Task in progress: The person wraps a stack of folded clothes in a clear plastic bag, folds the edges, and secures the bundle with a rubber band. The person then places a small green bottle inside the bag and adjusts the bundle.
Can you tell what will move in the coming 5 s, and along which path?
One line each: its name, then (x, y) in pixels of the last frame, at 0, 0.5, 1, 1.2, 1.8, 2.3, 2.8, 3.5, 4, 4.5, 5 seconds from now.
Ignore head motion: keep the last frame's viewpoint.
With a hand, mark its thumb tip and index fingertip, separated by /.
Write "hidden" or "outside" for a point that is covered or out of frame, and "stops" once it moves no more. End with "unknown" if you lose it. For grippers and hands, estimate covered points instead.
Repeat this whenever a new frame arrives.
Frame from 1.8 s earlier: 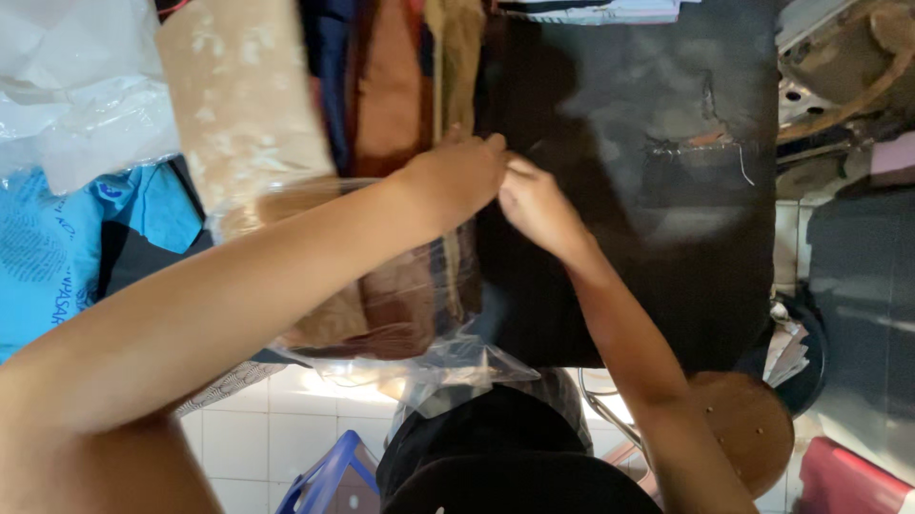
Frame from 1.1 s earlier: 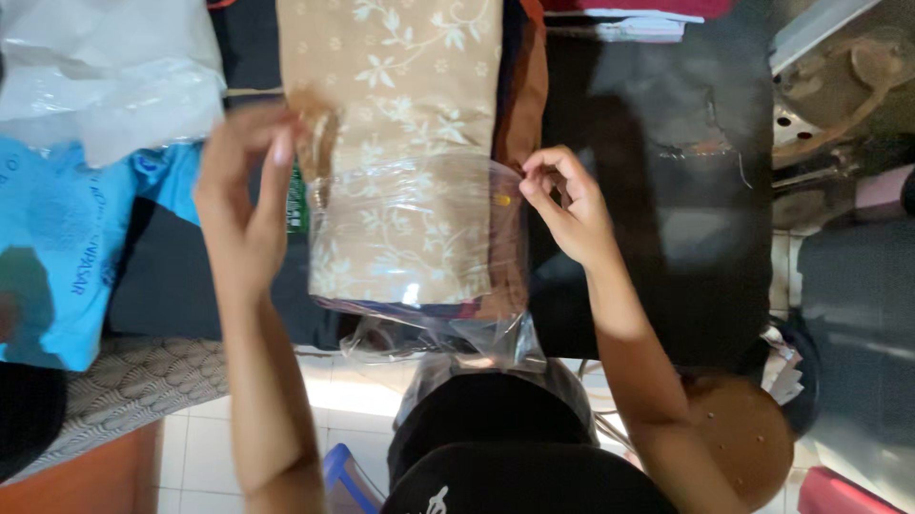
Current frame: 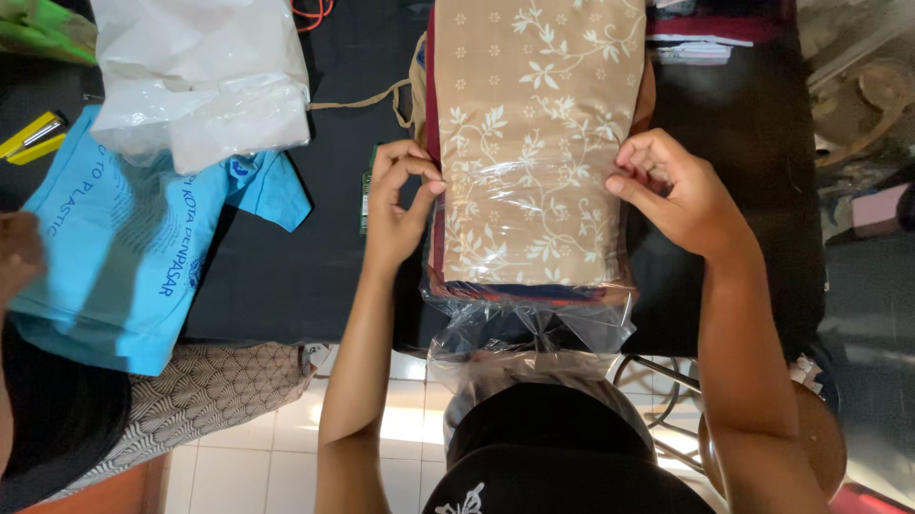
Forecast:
stack of folded clothes with beige floral top: (536, 140) (529, 151) (515, 142) (515, 138) (517, 161) (522, 152) (519, 154) (526, 145) (533, 159) (546, 150) (508, 149)
clear plastic bag: (532, 254) (535, 248) (518, 241) (518, 249) (539, 266) (546, 260) (543, 256) (550, 246) (550, 259) (555, 255) (503, 242)
left hand: (440, 181)/(432, 179) (430, 147)/(439, 147) (384, 183)/(389, 181) (417, 216)/(423, 215) (443, 227)/(439, 212) (457, 216)/(457, 206) (449, 210)/(453, 199) (457, 201)/(456, 196) (455, 173)/(454, 171) (451, 160)/(451, 161) (399, 168)/(390, 154)
right hand: (613, 185)/(622, 172) (621, 129)/(633, 133) (582, 119)/(587, 101) (449, 194)/(423, 166) (448, 214)/(468, 191) (454, 187)/(467, 178) (451, 190)/(448, 189) (466, 177)/(422, 180) (487, 167)/(454, 146) (481, 155)/(457, 136) (560, 115)/(556, 102)

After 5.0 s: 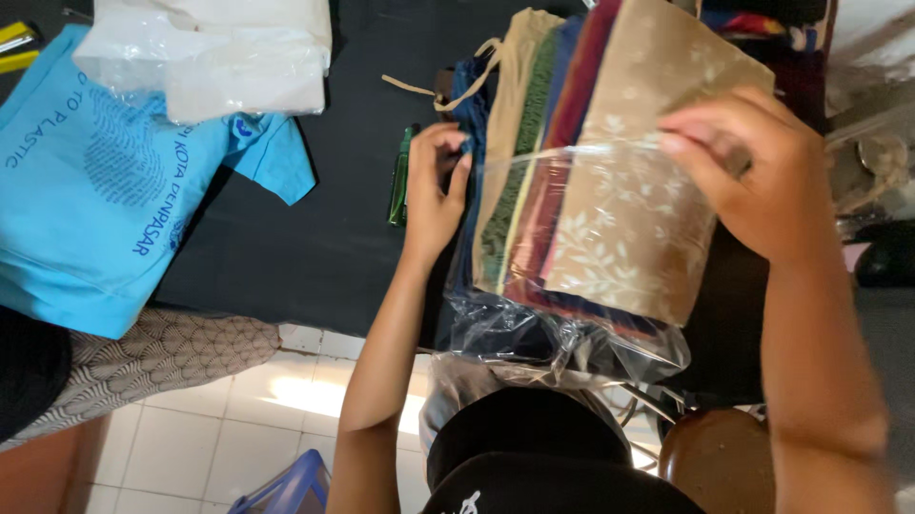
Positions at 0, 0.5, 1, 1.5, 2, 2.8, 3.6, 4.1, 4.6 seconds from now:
stack of folded clothes with beige floral top: (608, 164) (641, 168) (665, 162) (655, 155) (656, 163) (606, 152) (555, 136) (558, 147) (536, 150)
clear plastic bag: (579, 257) (601, 260) (621, 255) (631, 245) (627, 252) (569, 254) (523, 251) (522, 258) (508, 257)
left hand: (465, 158)/(460, 141) (623, 156)/(640, 141) (633, 136)/(667, 119) (569, 98)/(588, 80) (729, 110)/(746, 54) (637, 199)/(657, 154) (622, 209)/(641, 202) (657, 186)/(663, 168) (656, 181)/(652, 165)
right hand: (671, 141)/(670, 127) (724, 203)/(727, 193) (716, 206)/(723, 205) (703, 154)/(714, 158) (698, 158)/(708, 159) (607, 224)/(615, 207) (575, 220)/(581, 202) (583, 233)/(587, 225) (594, 203)/(601, 185)

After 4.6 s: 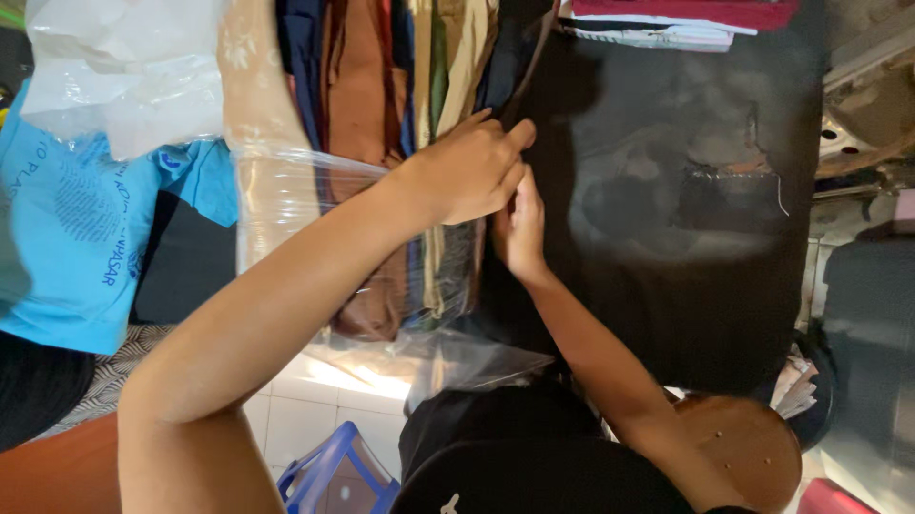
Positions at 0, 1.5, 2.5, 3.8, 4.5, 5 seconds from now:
stack of folded clothes with beige floral top: (372, 157) (412, 164) (400, 170) (438, 179) (438, 162) (436, 162)
clear plastic bag: (369, 271) (418, 272) (411, 277) (438, 274) (441, 277) (443, 283)
left hand: (517, 169)/(519, 149) (444, 164)/(474, 148) (311, 154)/(293, 141) (319, 102)/(327, 86) (342, 184)/(358, 178) (358, 213)/(369, 199)
right hand: (497, 191)/(499, 171) (535, 193)/(542, 189) (476, 174)/(494, 161) (561, 105)/(572, 100) (333, 232)/(294, 211) (332, 208)/(345, 188)

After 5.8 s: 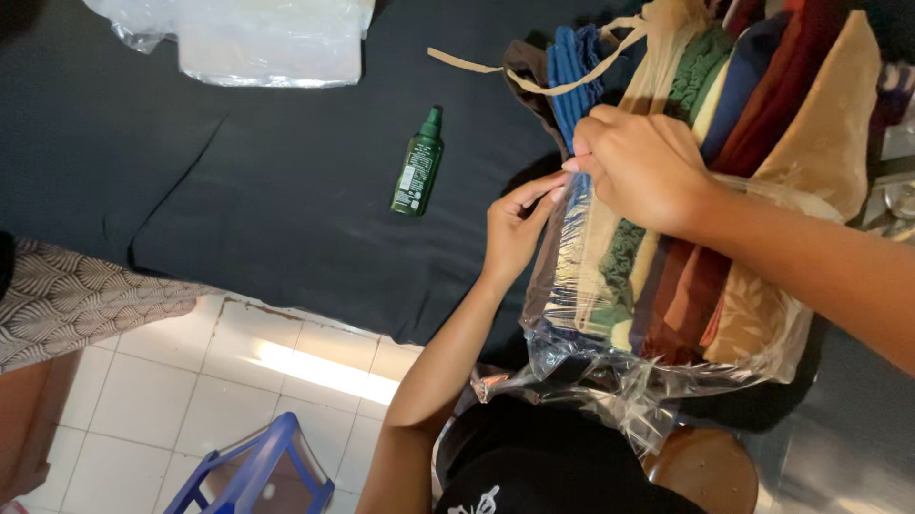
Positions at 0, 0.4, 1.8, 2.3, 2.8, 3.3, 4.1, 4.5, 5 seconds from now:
stack of folded clothes with beige floral top: (686, 186) (692, 190) (702, 196) (680, 192) (664, 204) (716, 278) (651, 235) (653, 225) (653, 267)
clear plastic bag: (661, 293) (660, 293) (644, 284) (626, 272) (583, 261) (594, 302) (600, 156) (651, 125) (654, 167)
left hand: (560, 194)/(565, 176) (553, 181)/(555, 184) (543, 122)/(540, 107) (586, 117)/(576, 109) (649, 141)/(611, 134) (698, 395)/(684, 411) (557, 214)/(536, 227) (567, 181)/(537, 171) (540, 163)/(507, 158)
right hand: (580, 164)/(594, 161) (574, 173)/(593, 159) (827, 179)/(845, 172) (825, 202)/(852, 178) (819, 220)/(829, 191) outside (751, 178)/(708, 160) (756, 180)/(691, 178) (794, 192)/(744, 175)

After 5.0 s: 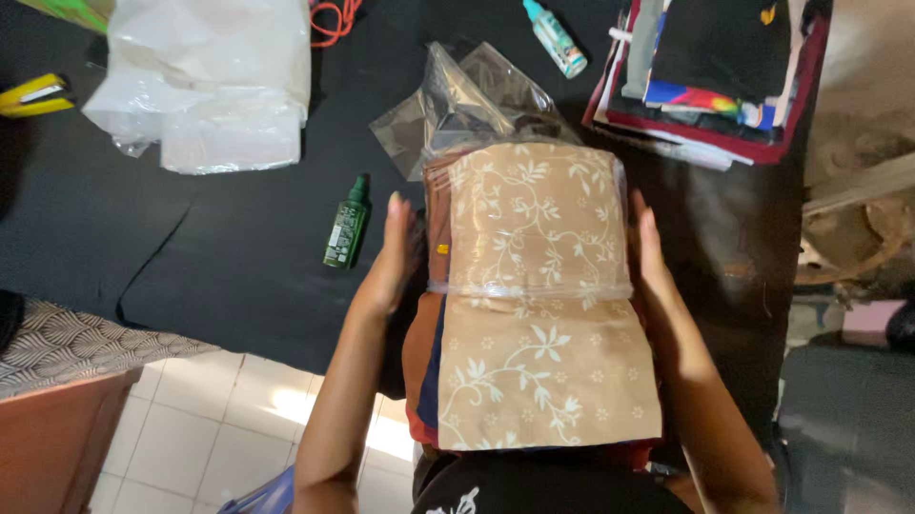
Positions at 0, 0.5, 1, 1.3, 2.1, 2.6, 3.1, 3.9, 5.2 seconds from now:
stack of folded clothes with beige floral top: (536, 297) (530, 306) (533, 304) (531, 302) (524, 309) (525, 315) (522, 318) (515, 319) (529, 314)
clear plastic bag: (526, 200) (522, 216) (524, 215) (525, 222) (519, 237) (518, 241) (516, 250) (511, 248) (521, 242)
left hand: (403, 208)/(405, 201) (439, 290)/(418, 255) (451, 243)/(420, 212) (442, 303)/(422, 261) (436, 270)/(418, 237) (438, 218)/(413, 193) (424, 267)/(428, 241) (424, 228)/(421, 205) (385, 136)/(413, 125)
right hand: (652, 216)/(628, 199) (626, 273)/(582, 283) (630, 230)/(587, 228) (636, 282)/(608, 257) (630, 269)/(619, 236) (615, 241)/(600, 215) (598, 294)/(608, 236) (613, 244)/(604, 217) (664, 156)/(657, 156)

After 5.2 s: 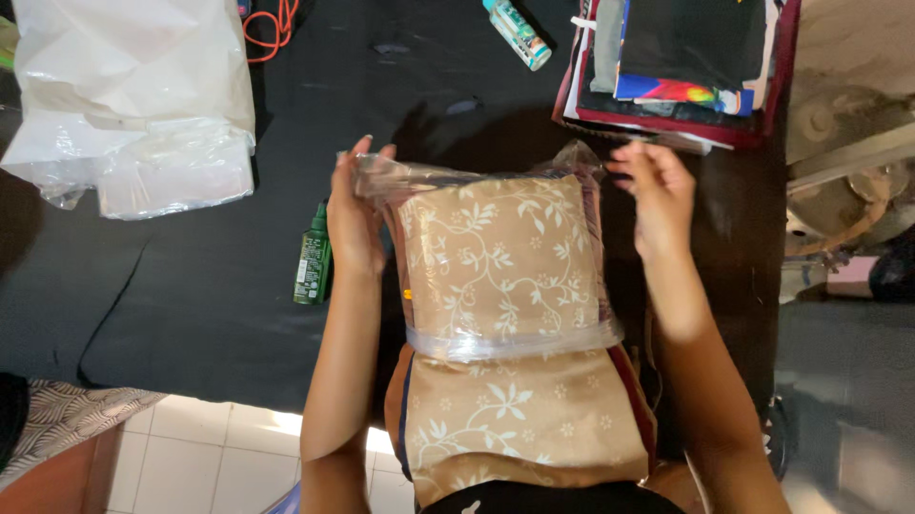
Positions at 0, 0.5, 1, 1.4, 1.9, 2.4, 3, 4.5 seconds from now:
stack of folded clothes with beige floral top: (515, 331) (522, 332) (504, 341) (502, 344) (522, 338) (528, 335) (535, 345) (462, 344)
clear plastic bag: (497, 254) (505, 259) (493, 269) (497, 272) (514, 261) (514, 257) (521, 267) (415, 318)
left hand: (335, 160)/(366, 140) (404, 242)/(422, 228) (388, 268)/(420, 253) (392, 271)/(426, 260) (413, 313)/(443, 296) (451, 372)/(456, 354) (613, 493)/(636, 442) (523, 425)/(479, 415)
right hand: (640, 145)/(632, 145) (621, 252)/(585, 252) (600, 281)/(597, 247) (603, 290)/(608, 252) (613, 323)/(607, 293) (636, 347)/(637, 330) (644, 353)/(641, 344) (419, 421)/(427, 416)

